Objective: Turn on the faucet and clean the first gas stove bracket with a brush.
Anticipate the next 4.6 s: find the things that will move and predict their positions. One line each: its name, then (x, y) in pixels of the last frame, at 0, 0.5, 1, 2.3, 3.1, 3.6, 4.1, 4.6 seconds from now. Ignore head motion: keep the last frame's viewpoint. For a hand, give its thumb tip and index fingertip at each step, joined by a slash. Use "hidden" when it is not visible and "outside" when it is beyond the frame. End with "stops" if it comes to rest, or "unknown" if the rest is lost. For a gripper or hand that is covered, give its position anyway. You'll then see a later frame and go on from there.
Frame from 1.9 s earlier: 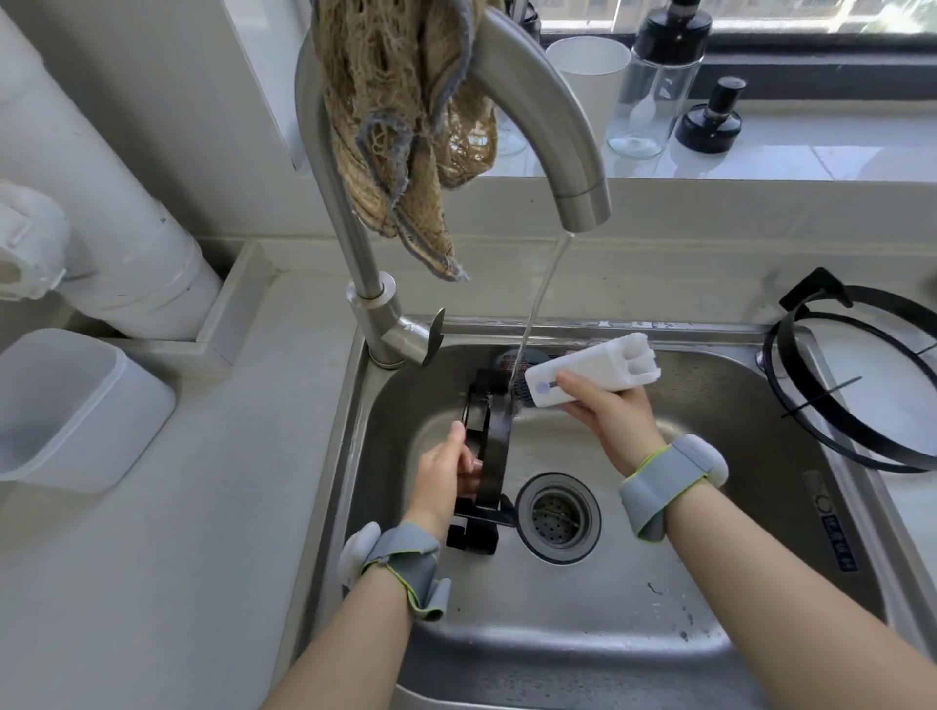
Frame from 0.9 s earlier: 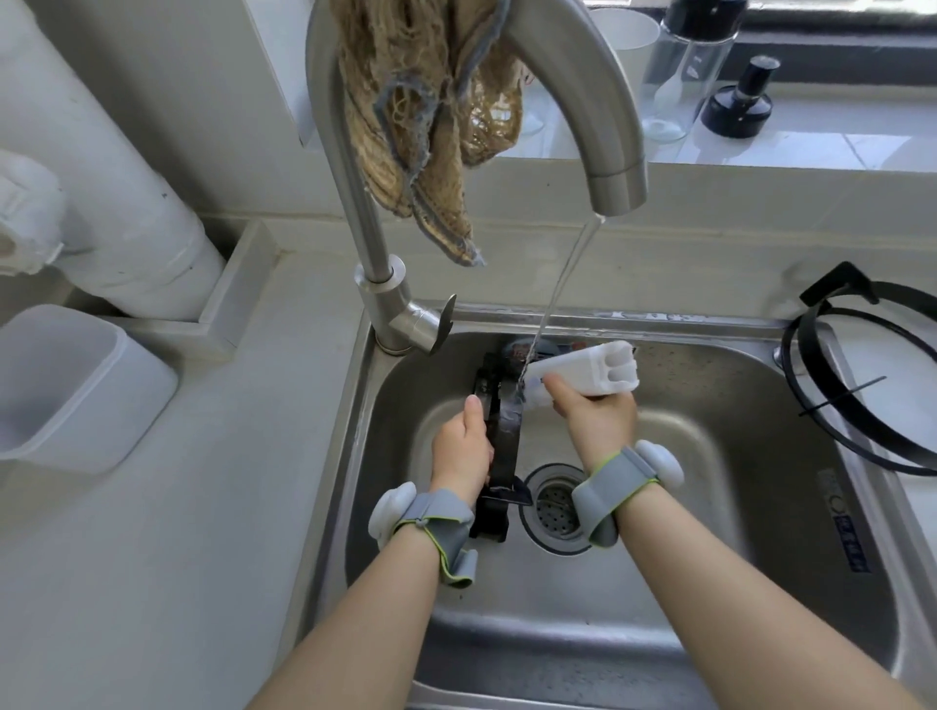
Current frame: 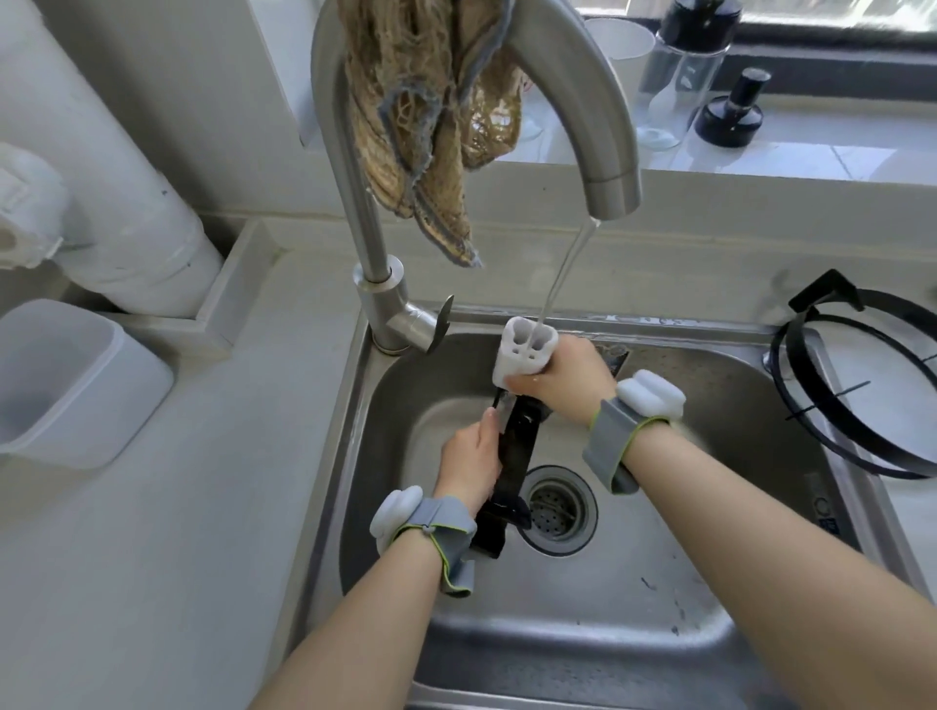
black gas stove bracket: (512, 457) (514, 461) (510, 455) (501, 437) (509, 436) (507, 447) (507, 446) (503, 466)
white cleaning brush: (523, 356) (526, 350) (567, 342) (547, 429) (566, 426) (569, 381) (569, 353) (571, 370)
left hand: (481, 404)/(492, 453) (485, 405)/(490, 457) (481, 402)/(492, 456) (471, 388)/(491, 434) (479, 388)/(485, 426) (471, 390)/(493, 437) (484, 400)/(490, 446) (499, 409)/(462, 387)
right hand: (504, 374)/(513, 367) (521, 376)/(513, 364) (542, 363)/(552, 354) (520, 462)/(526, 442) (553, 462)/(552, 439) (531, 402)/(549, 386) (535, 364)/(550, 358) (547, 372)/(558, 377)

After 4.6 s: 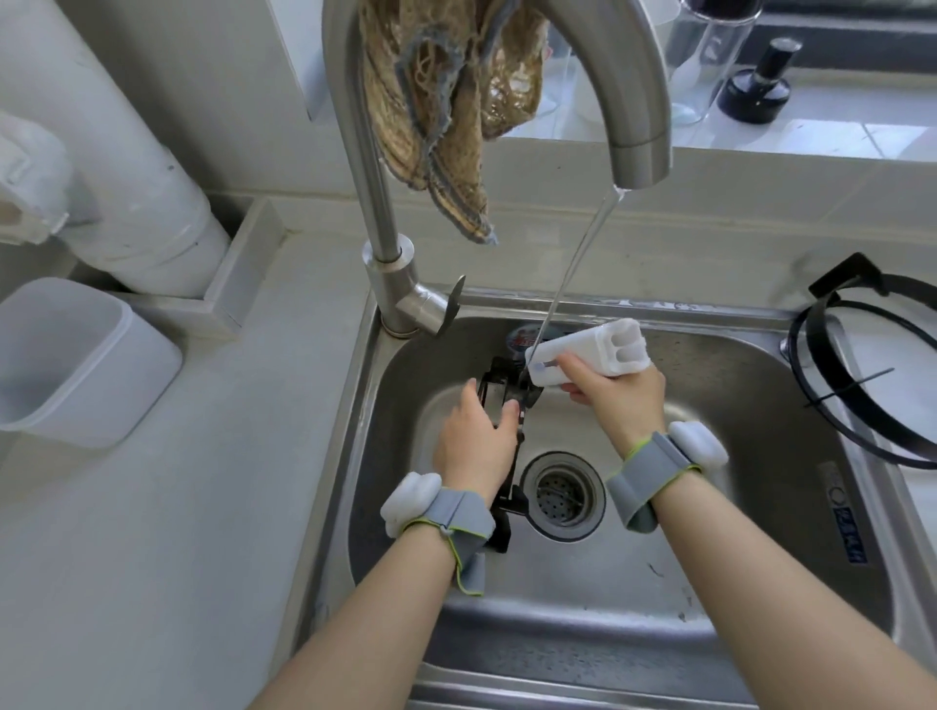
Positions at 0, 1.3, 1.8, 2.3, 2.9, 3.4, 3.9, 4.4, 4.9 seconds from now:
white cleaning brush: (584, 354) (516, 330) (554, 327) (585, 342) (605, 356) (571, 359) (601, 354) (588, 361) (589, 350)
left hand: (509, 393)/(472, 371) (534, 422)/(488, 378) (530, 420)/(478, 373) (534, 420)/(480, 374) (492, 340)/(487, 382) (501, 329)/(519, 367) (495, 417)/(501, 426) (482, 385)/(509, 406) (482, 375)/(496, 394)
right hand: (559, 356)/(570, 361) (508, 351)/(515, 334) (532, 343)/(547, 336) (560, 351)/(575, 353) (624, 340)/(595, 357) (611, 334)/(560, 350) (601, 346)/(595, 340) (564, 366)/(577, 343) (569, 354)/(580, 357)

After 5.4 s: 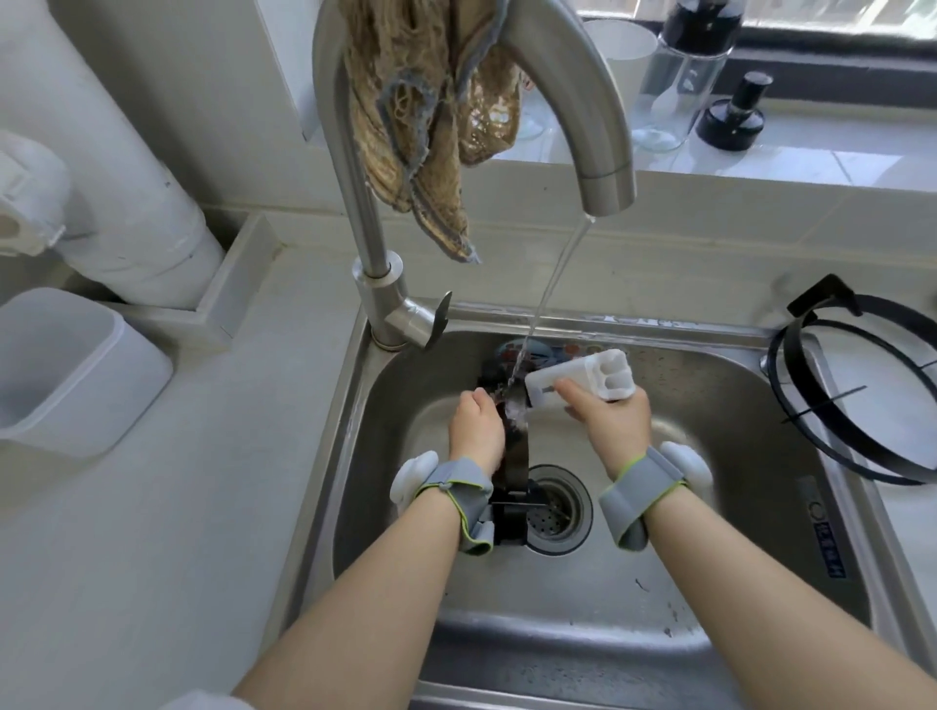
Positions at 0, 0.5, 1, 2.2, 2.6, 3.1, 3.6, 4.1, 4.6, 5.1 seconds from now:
black gas stove bracket: (512, 454) (520, 446) (522, 450) (494, 448) (500, 449) (497, 447) (497, 445) (504, 446) stops
white cleaning brush: (575, 381) (547, 329) (522, 342) (546, 337) (551, 368) (555, 438) (550, 436) (558, 354) (549, 376) (549, 340)
left hand: (472, 385)/(486, 405) (480, 396)/(498, 413) (487, 393)/(507, 416) (456, 384)/(468, 405) (462, 387)/(473, 403) (465, 387)/(476, 400) (465, 382)/(477, 404) (471, 384)/(477, 403) (471, 373)/(482, 393) (484, 373)/(493, 407)
right hand: (555, 384)/(563, 385) (533, 350)/(544, 340) (520, 366)/(526, 353) (526, 344)/(532, 333) (533, 385)/(538, 367) (541, 462)/(533, 438) (538, 461)/(534, 438) (541, 378)/(546, 360) (534, 398)/(532, 376) (533, 358)/(539, 345)

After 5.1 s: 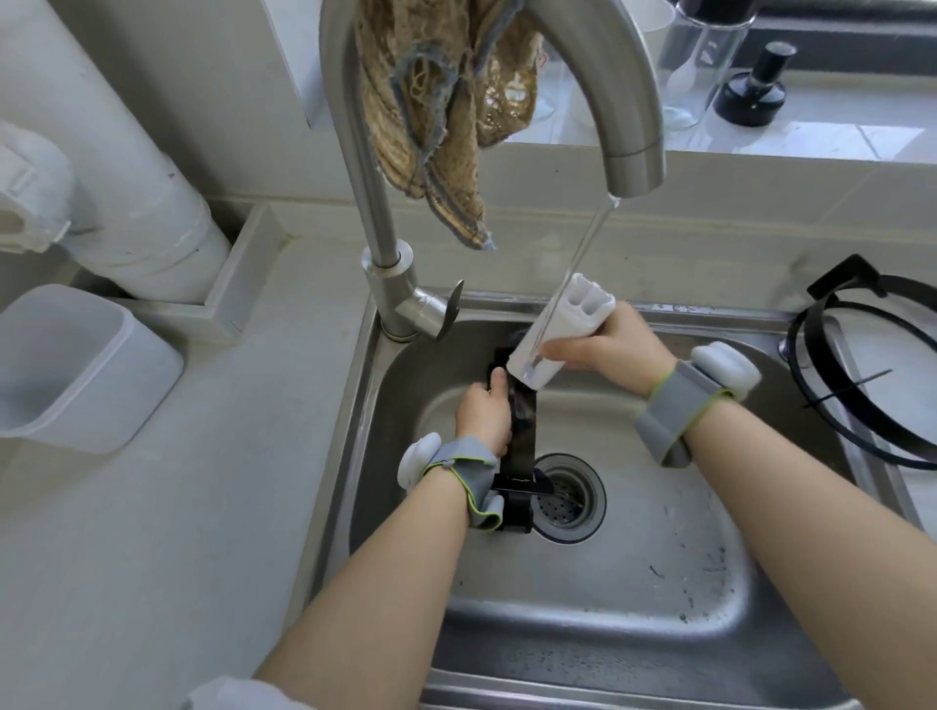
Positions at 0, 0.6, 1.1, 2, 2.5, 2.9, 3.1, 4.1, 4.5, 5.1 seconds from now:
black gas stove bracket: (518, 439) (516, 435) (520, 436) (525, 433) (518, 437) (510, 451) (497, 448) (510, 432) (508, 434) (516, 432)
white cleaning brush: (559, 331) (583, 349) (590, 362) (576, 333) (613, 353) (647, 345) (646, 350) (576, 367) (563, 380) (568, 325)
left hand: (493, 365)/(502, 399) (489, 363)/(505, 397) (496, 363)/(511, 397) (506, 380)/(505, 391) (522, 320)/(534, 354) (498, 329)/(509, 372) (482, 335)/(487, 382) (473, 387)/(495, 426) (476, 372)/(494, 420) (484, 375)/(502, 425)
right hand: (543, 349)/(548, 336) (557, 356)/(570, 355) (568, 371)/(581, 367) (563, 358)/(571, 348) (594, 369)/(598, 346) (652, 345)/(640, 325) (643, 355)/(635, 335) (551, 393)/(554, 372) (542, 402)/(544, 387) (546, 346)/(554, 335)

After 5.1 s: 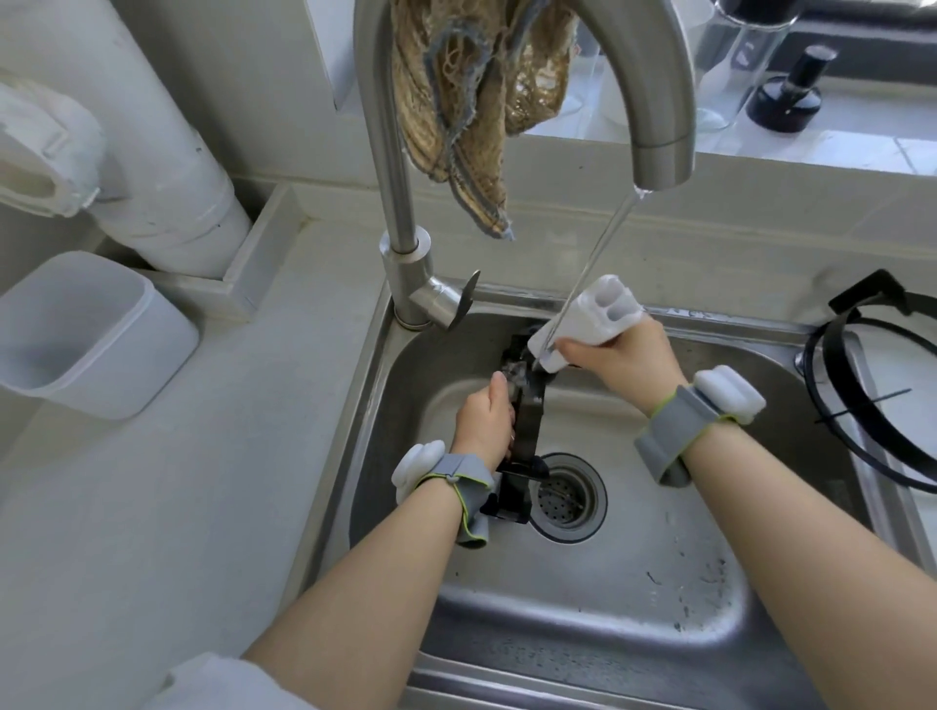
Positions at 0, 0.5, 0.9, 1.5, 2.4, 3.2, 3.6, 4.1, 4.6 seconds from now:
black gas stove bracket: (523, 427) (509, 454) (511, 428) (529, 432) (511, 428) (518, 432) (522, 428) (513, 424) (537, 428)
white cleaning brush: (583, 324) (592, 349) (585, 369) (529, 321) (591, 336) (574, 327) (569, 418) (566, 414) (668, 384)
left hand: (494, 368)/(509, 419) (451, 400)/(467, 441) (475, 368)/(492, 412) (498, 374)/(508, 410) (476, 363)/(489, 414) (486, 365)/(503, 415) (502, 365)/(519, 413) (495, 367)/(512, 411) (491, 326)/(514, 341)
right hand: (558, 343)/(567, 333) (565, 359)/(584, 359) (555, 379)/(575, 377) (521, 346)/(536, 338) (567, 351)/(584, 341) (553, 348)/(562, 345) (548, 440)/(552, 425) (552, 443)/(550, 417) (641, 399)/(645, 375)

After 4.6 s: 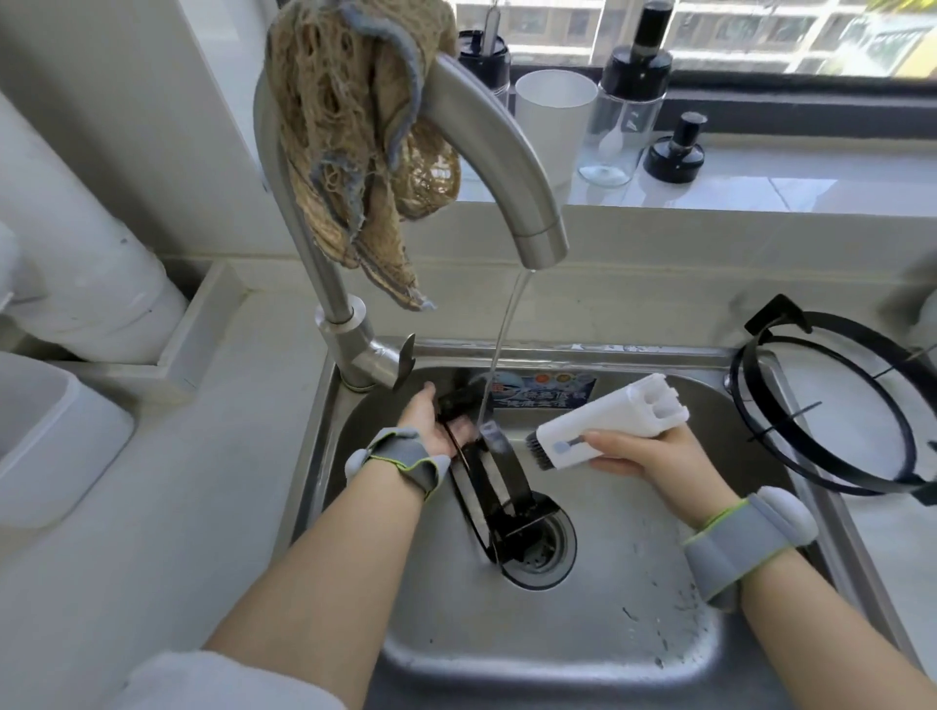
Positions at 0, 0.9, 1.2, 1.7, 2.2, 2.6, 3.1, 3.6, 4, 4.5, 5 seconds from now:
black gas stove bracket: (495, 476) (468, 486) (467, 478) (470, 485) (483, 492) (485, 491) (468, 491) (468, 495) (480, 490) stops
white cleaning brush: (608, 422) (579, 414) (545, 396) (537, 393) (485, 381) (480, 377) (519, 390) (505, 479) (525, 414) (531, 377) (543, 411)
left hand: (439, 380)/(464, 391) (442, 433)/(449, 490) (440, 442)/(455, 463) (426, 432)/(448, 460) (444, 436)/(456, 471) (448, 435)/(458, 467) (434, 432)/(455, 474) (442, 431)/(460, 466) (444, 435)/(470, 467) (438, 435)/(456, 458) (427, 435)/(447, 457)
right hand: (584, 439)/(586, 415) (554, 427)/(564, 401) (521, 402)/(534, 402) (510, 400)/(526, 402) (478, 402)/(494, 398) (488, 406)/(489, 391) (502, 420)/(501, 395) (488, 512)/(485, 485) (502, 445)/(507, 419) (505, 397)/(515, 386) (515, 420)/(529, 420)

